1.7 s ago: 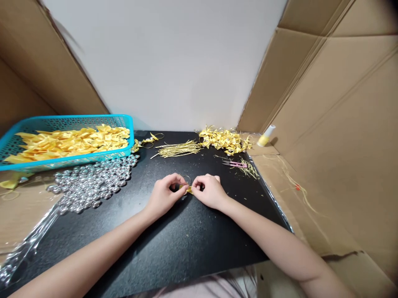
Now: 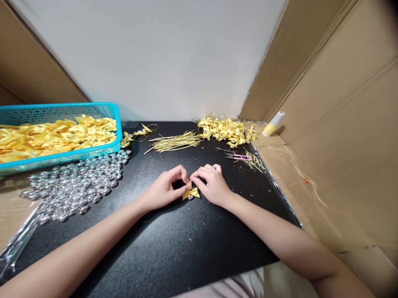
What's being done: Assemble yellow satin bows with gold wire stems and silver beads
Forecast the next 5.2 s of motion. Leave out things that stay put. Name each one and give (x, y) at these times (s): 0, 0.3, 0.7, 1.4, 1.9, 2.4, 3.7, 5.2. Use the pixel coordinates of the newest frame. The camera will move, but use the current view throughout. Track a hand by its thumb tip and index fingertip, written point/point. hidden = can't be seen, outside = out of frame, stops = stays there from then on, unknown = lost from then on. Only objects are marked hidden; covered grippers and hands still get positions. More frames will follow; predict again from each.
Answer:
right hand: (191, 178)/(191, 183) (192, 178)/(193, 183) (190, 180)/(191, 185) (192, 184)/(195, 184) (194, 185)/(195, 184) (194, 180)/(196, 184) (193, 185)/(193, 186) (189, 185)/(192, 186)

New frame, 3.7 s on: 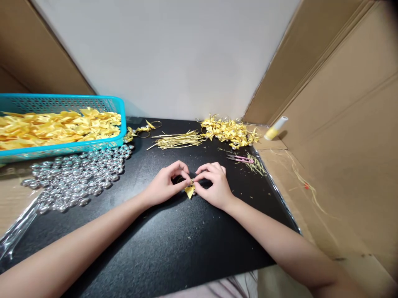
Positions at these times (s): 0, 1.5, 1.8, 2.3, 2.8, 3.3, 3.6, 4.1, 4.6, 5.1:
left hand: (191, 182)/(187, 176) (193, 182)/(189, 179) (192, 182)/(192, 180) (193, 184)/(192, 181) (190, 183)/(190, 185) (191, 183)/(192, 187) (193, 185)/(191, 190) (194, 185)/(191, 190) (194, 188)/(190, 193) (198, 206)/(192, 194)

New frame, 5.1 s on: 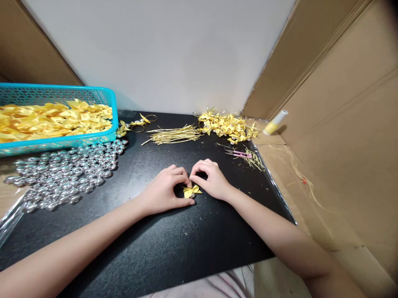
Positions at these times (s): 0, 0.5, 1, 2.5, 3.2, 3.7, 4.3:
yellow satin bow with gold wire loop and silver bead: (192, 191) (193, 190) (193, 192) (193, 190) (198, 193) (201, 196) (202, 195)
left hand: (195, 202)/(188, 190) (193, 197)/(189, 192) (193, 192)/(189, 193) (191, 186)/(189, 188) (194, 189)/(192, 189) (197, 193)/(198, 188) (198, 191)/(195, 191)
right hand: (190, 177)/(193, 180) (191, 176)/(193, 178) (191, 172)/(196, 173) (189, 173)/(196, 172) (188, 174)/(197, 166) (191, 171)/(202, 166) (190, 172)/(198, 165)

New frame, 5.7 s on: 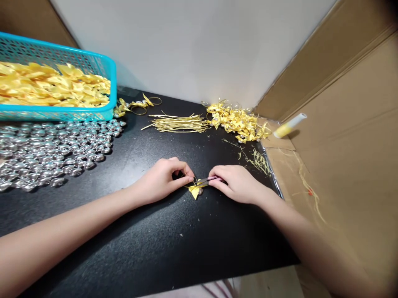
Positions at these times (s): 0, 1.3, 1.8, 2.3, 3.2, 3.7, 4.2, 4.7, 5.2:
pink-handled thread snips: (210, 180) (211, 179) (214, 179) (211, 179) (210, 179) (237, 164) (278, 146) (278, 151) (277, 157)
left hand: (193, 178)/(191, 182) (194, 178)/(192, 182) (195, 177)/(192, 182) (194, 178)/(192, 181) (194, 178)/(193, 182) (194, 171)/(189, 175) (254, 162)/(249, 155) (236, 173)/(236, 149) (249, 168)/(248, 157)
right hand: (210, 182)/(212, 182) (208, 180)/(211, 183) (214, 180)/(214, 182) (207, 181)/(209, 183) (206, 180)/(209, 183) (234, 164)/(235, 169) (271, 142)/(273, 151) unknown

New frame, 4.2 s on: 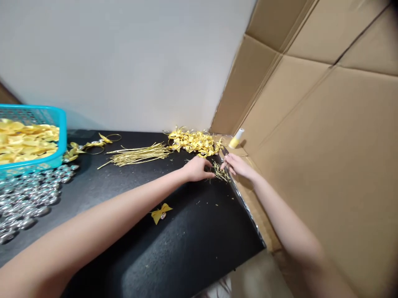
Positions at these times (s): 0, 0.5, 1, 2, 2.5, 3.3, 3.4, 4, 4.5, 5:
yellow satin bow with gold wire loop and silver bead: (161, 213) (161, 213) (161, 213) (161, 213) (162, 169) (142, 139) (142, 145) (144, 146) stops
pink-handled thread snips: (226, 157) (225, 161) (224, 166) (200, 175) hidden hidden hidden hidden hidden hidden
left hand: (214, 175)/(211, 169) (202, 187)/(200, 166) (207, 181)/(206, 172) (149, 208)/(147, 206) (151, 167)/(150, 171) (132, 148)/(119, 176) (132, 151)/(120, 176) (132, 149)/(117, 173) (133, 156)/(125, 172) (135, 151)/(130, 167)

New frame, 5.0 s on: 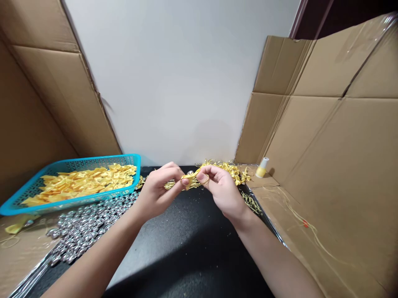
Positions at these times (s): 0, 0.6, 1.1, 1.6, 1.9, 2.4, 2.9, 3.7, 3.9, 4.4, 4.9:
yellow satin bow with gold wire loop and silver bead: (192, 176) (194, 175) (193, 180) (190, 180) (191, 180) (189, 184) (193, 185) (197, 186) (195, 186) (190, 184) (188, 184)
pink-handled thread snips: hidden hidden hidden hidden hidden hidden hidden (227, 204) (226, 190) (210, 182) (207, 180)
left hand: (186, 179)/(183, 190) (187, 172)/(186, 188) (190, 176)/(188, 191) (187, 175)/(183, 193) (189, 175)/(185, 194) (191, 176)/(183, 196) (192, 176)/(181, 195) (197, 179)/(186, 192) (196, 178)/(185, 191) (190, 175)/(179, 193) (189, 176)/(179, 195)
right hand: (195, 172)/(198, 178) (207, 171)/(208, 183) (199, 176)/(204, 190) (201, 175)/(203, 189) (203, 180)/(207, 182) (196, 184)/(196, 189) (207, 177)/(207, 182) (229, 210)/(230, 204) (222, 196)/(222, 193) (210, 185)/(212, 184) (208, 183)/(210, 182)

